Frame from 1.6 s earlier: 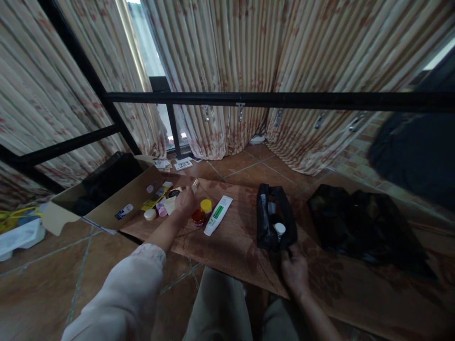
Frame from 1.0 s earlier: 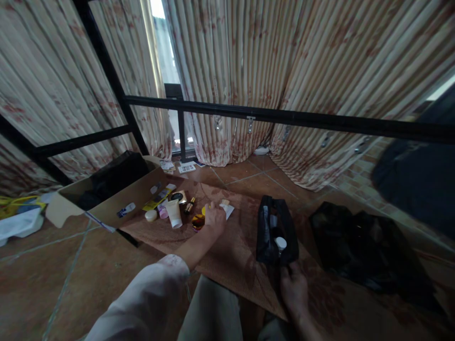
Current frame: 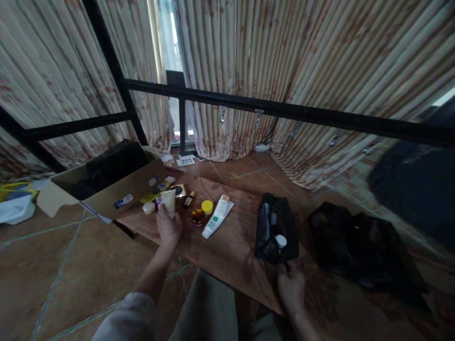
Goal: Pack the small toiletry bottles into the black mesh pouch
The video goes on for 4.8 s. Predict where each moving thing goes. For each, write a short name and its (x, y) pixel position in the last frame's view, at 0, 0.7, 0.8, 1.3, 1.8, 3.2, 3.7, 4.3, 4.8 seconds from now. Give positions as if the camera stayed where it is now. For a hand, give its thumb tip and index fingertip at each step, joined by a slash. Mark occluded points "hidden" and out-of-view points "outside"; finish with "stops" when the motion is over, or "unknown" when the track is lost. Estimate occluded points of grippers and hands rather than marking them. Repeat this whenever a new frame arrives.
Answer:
beige tube with white cap: (169, 202) (190, 201) (191, 200) (199, 204) (198, 206) (215, 227) (226, 224) stops
left hand: (177, 214)/(164, 203) (191, 211)/(186, 201) (193, 209)/(187, 199) (200, 216)/(193, 203) (196, 220)/(189, 206) (209, 242)/(205, 225) (223, 237)/(220, 223) (191, 216)/(188, 208) (191, 204)/(190, 201)

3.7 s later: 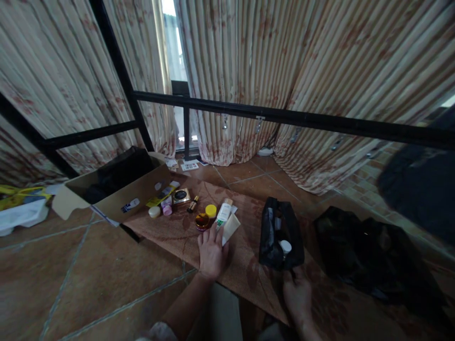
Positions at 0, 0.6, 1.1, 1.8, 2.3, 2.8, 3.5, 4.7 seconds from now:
small dark and gold bottle: (193, 204) (193, 204) (196, 202) (168, 195) stops
left hand: (226, 241)/(223, 227) (194, 220)/(191, 212) (194, 208)/(194, 205) (166, 198)/(163, 196) (167, 208)/(157, 200) (160, 214)/(147, 206) (199, 239)/(194, 225) (214, 242)/(210, 235)
right hand: (287, 270)/(284, 259) (287, 271)/(286, 265) (287, 270)/(287, 267) (288, 272)/(288, 270) (288, 272)/(287, 268) (287, 271)/(286, 265) (287, 270)/(283, 264) (287, 270)/(283, 259)

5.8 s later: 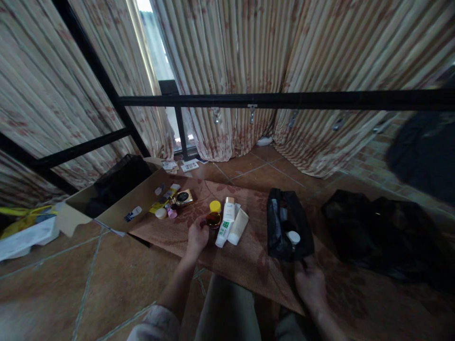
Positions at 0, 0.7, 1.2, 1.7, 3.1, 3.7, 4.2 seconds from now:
small dark and gold bottle: (170, 202) (170, 202) (170, 202) (171, 199) (204, 226) (176, 202) (176, 203)
left hand: (204, 226)/(208, 216) (212, 204)/(217, 202) (182, 211)/(178, 205) (179, 204)/(172, 204) (210, 231)/(208, 223) (182, 206)/(178, 199) unknown

